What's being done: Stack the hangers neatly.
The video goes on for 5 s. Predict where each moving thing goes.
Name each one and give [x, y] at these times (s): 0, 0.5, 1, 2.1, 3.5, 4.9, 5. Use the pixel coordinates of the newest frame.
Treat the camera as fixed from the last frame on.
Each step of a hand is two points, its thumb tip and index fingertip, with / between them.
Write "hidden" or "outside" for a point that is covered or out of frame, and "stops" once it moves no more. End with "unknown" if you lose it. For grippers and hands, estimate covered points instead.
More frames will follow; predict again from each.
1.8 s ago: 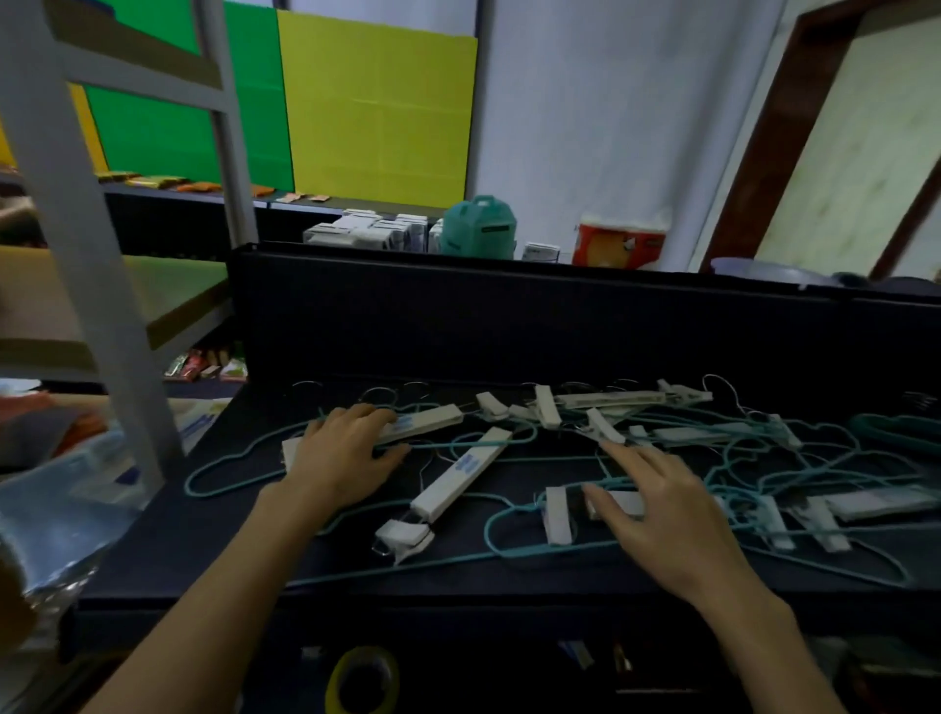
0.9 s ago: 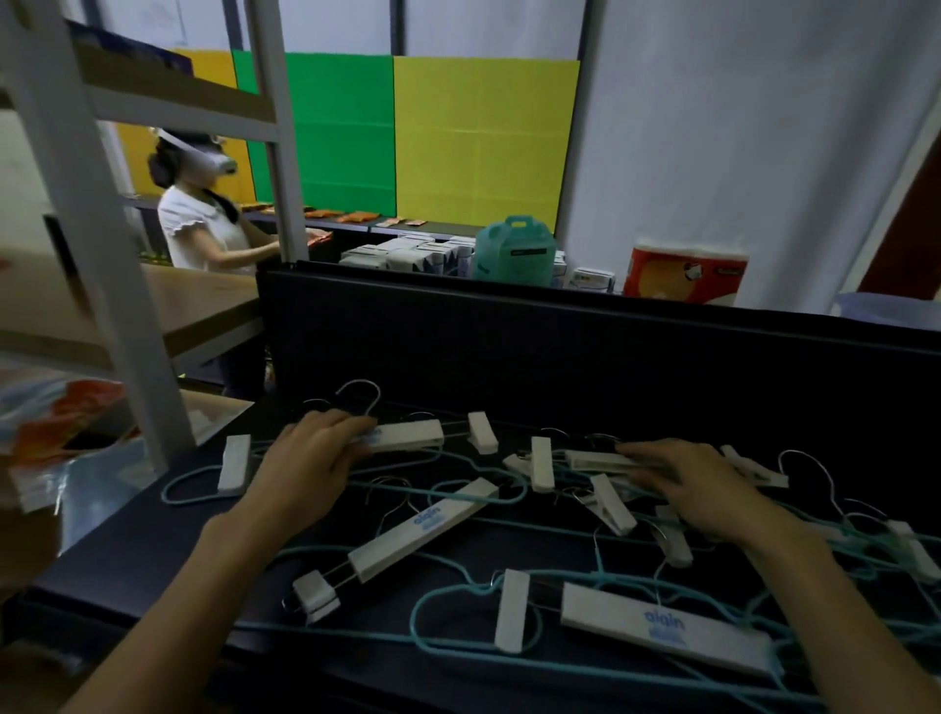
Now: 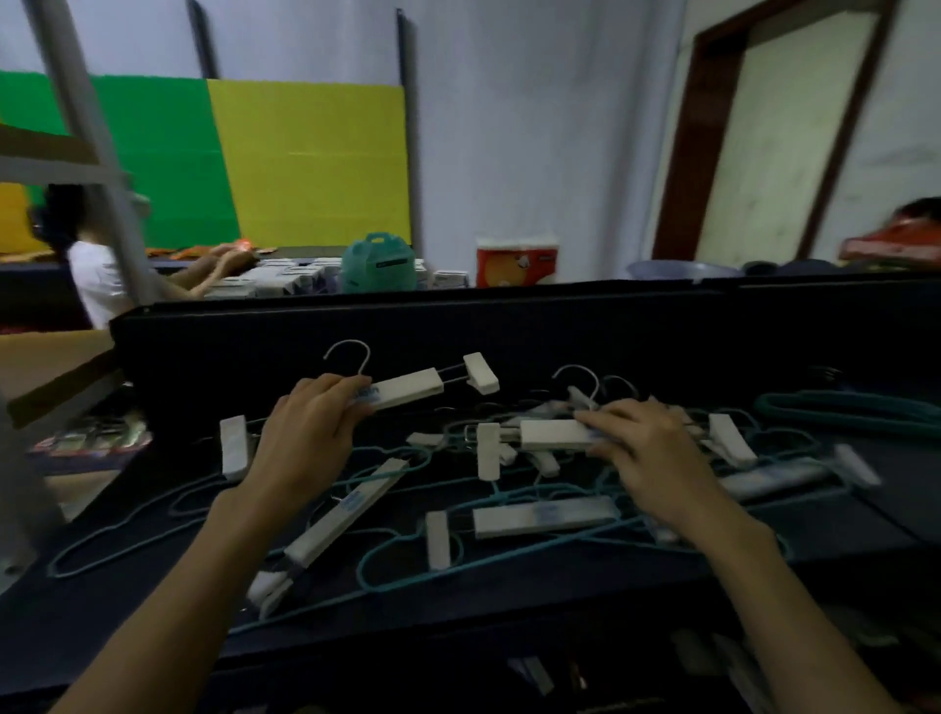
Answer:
white clip hanger: [360, 397] [704, 493] outside outside outside outside outside
white clip hanger: [595, 434] outside outside outside outside outside outside
left hand: [361, 402]/[364, 370] [697, 506]/[708, 467] outside outside outside outside outside
right hand: [592, 443]/[577, 414] outside outside outside outside outside outside

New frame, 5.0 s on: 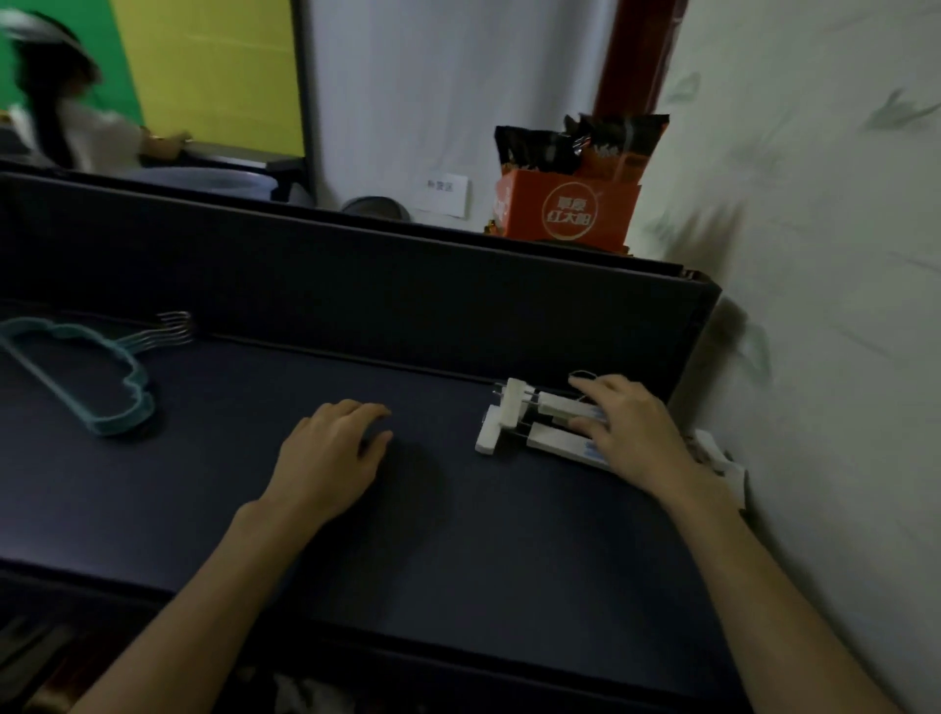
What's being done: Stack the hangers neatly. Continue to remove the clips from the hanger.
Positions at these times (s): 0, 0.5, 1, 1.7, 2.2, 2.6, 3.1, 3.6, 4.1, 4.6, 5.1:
left hand: [390, 427]/[389, 401] [81, 537]/[72, 500] outside outside outside outside outside outside outside outside outside
right hand: [570, 416]/[571, 373] [196, 528]/[227, 448] outside outside outside outside outside outside outside outside outside

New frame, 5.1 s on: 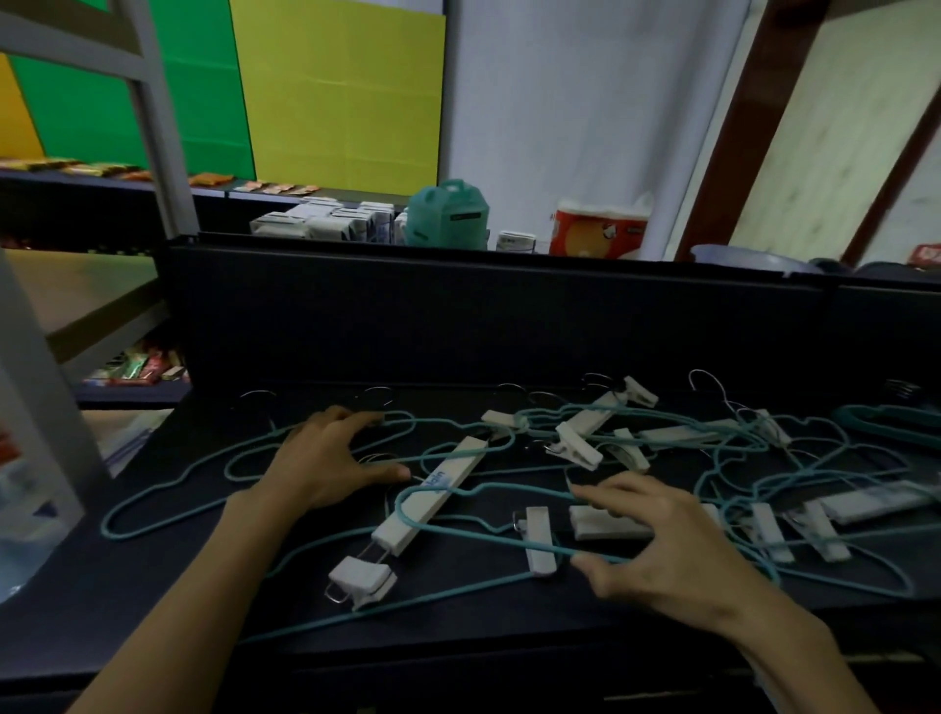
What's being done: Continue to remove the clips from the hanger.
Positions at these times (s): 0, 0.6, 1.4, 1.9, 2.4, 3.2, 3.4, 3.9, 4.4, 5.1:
teal hanger: [368, 445] [337, 437] [365, 453] [397, 448] [397, 472] [370, 463] [451, 455] [784, 483] outside outside
teal hanger: [573, 527] [555, 496] [574, 520] [593, 536] [591, 547] [603, 626] [678, 637] outside outside outside
left hand: [412, 474]/[384, 413] [383, 458]/[348, 392] [418, 484]/[397, 410] [449, 488]/[422, 404] [449, 509]/[423, 422] [428, 512]/[393, 411] [516, 506]/[469, 402] [872, 553]/[776, 435] outside outside
right hand: [574, 566]/[561, 481] [559, 534]/[545, 462] [574, 561]/[561, 478] [591, 578]/[577, 483] [584, 584]/[578, 495] [586, 690]/[578, 553] [667, 698]/[656, 557] outside outside outside

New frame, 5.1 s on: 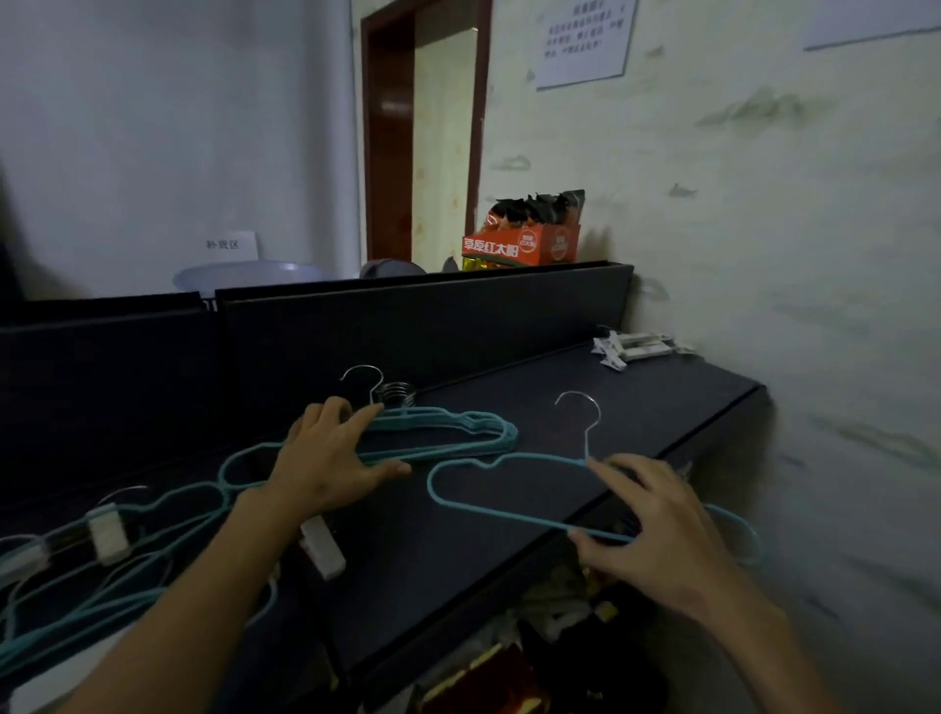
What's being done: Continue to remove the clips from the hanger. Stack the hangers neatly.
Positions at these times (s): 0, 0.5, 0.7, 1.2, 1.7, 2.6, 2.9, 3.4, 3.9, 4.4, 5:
teal hanger: [368, 446] [395, 432] [403, 431] [407, 436] stops
teal hanger: [591, 501] [549, 414] [551, 402] [535, 399] [515, 402] [409, 431] stops
left hand: [414, 466]/[381, 396] [431, 444]/[403, 394] [441, 449]/[413, 398] [439, 453]/[411, 394] [436, 456]/[409, 395] [323, 464]/[278, 405] [342, 454]/[296, 398] [357, 477]/[302, 449] outside unknown
right hand: [573, 533]/[584, 460] [530, 426]/[546, 381] [532, 414]/[546, 369] [517, 410]/[530, 365] [500, 415]/[507, 371] [390, 445]/[392, 400] [394, 446]/[398, 401] [395, 441]/[378, 394] outside unknown

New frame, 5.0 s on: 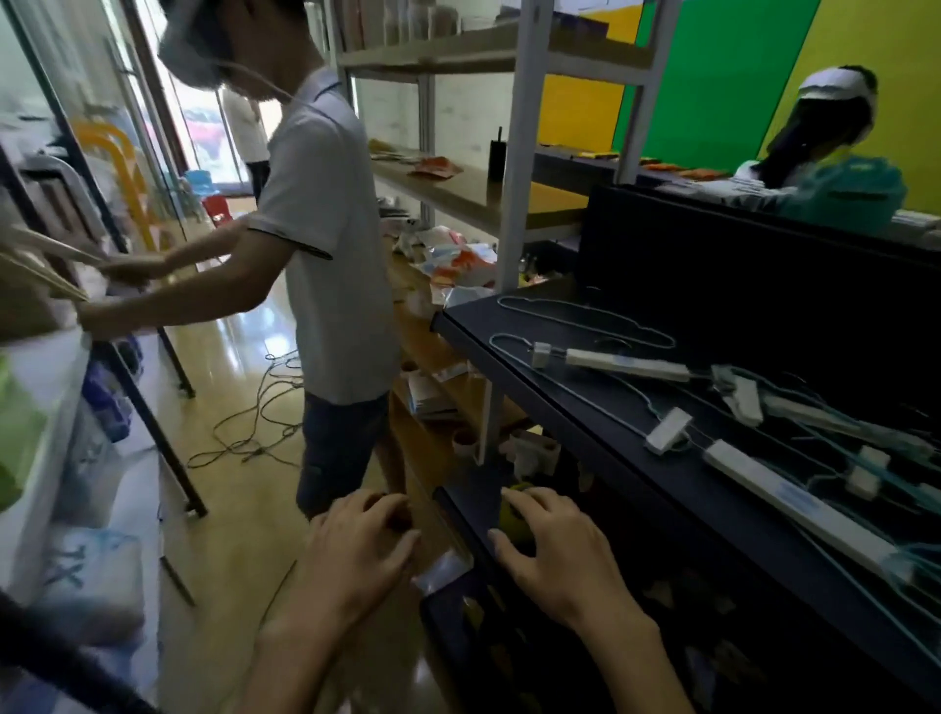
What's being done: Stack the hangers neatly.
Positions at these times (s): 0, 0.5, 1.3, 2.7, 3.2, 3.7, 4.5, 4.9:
teal hanger: [585, 319] [585, 319] [585, 319] [556, 283] [644, 339] outside hidden hidden
white clip hanger: [626, 365] [626, 365] [626, 365] [581, 330] [717, 448] outside hidden hidden
left hand: [421, 528]/[413, 490] [441, 376]/[441, 361] [535, 318]/[547, 300] [555, 283]/[553, 262] [624, 335]/[636, 306] outside unknown
right hand: [490, 524]/[500, 473] [457, 356]/[469, 332] [592, 339]/[614, 317] [593, 332]/[575, 305] [694, 458]/[713, 411] outside unknown

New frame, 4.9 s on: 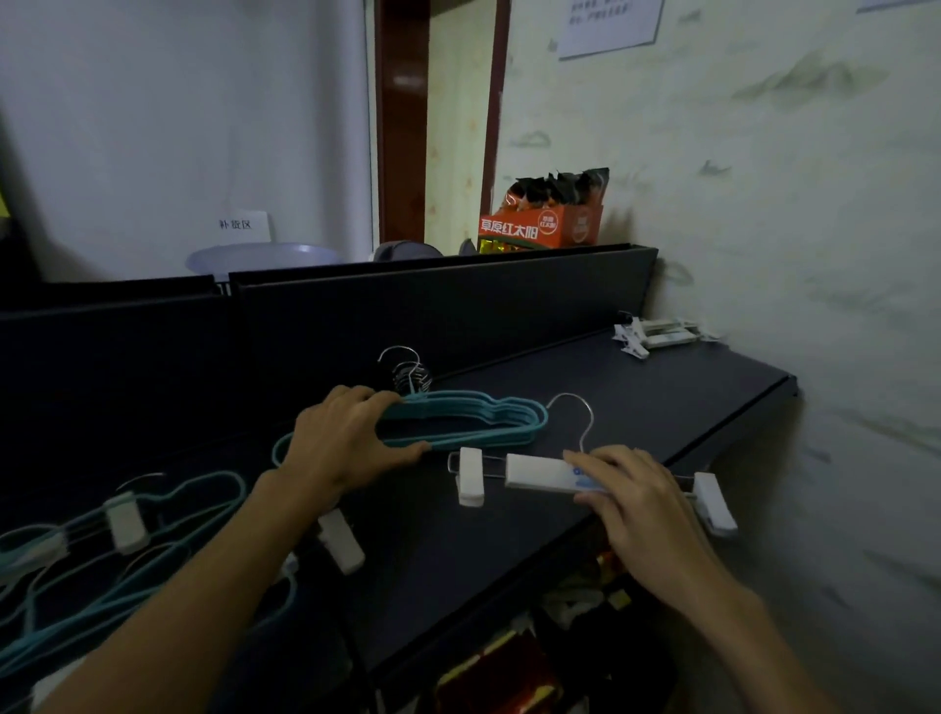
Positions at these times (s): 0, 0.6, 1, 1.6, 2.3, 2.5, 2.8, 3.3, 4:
white clip hanger: [582, 477] [555, 430] [575, 445] [805, 454] [773, 382] [736, 351] [695, 333] [684, 332] [741, 323]
left hand: [427, 443]/[401, 390] [434, 429]/[409, 391] [452, 428]/[432, 389] [682, 409]/[647, 389] [665, 361]/[648, 348] [636, 340]/[619, 330] [612, 327]/[594, 320] [626, 336]/[608, 328] [674, 373]/[645, 364]
right hand: [584, 495]/[567, 452] [555, 447]/[541, 415] [572, 461]/[560, 426] [810, 463]/[794, 436] [778, 392]/[765, 368] [742, 360]/[728, 340] [700, 341]/[686, 324] [684, 338]/[670, 325] [693, 344]/[674, 324]

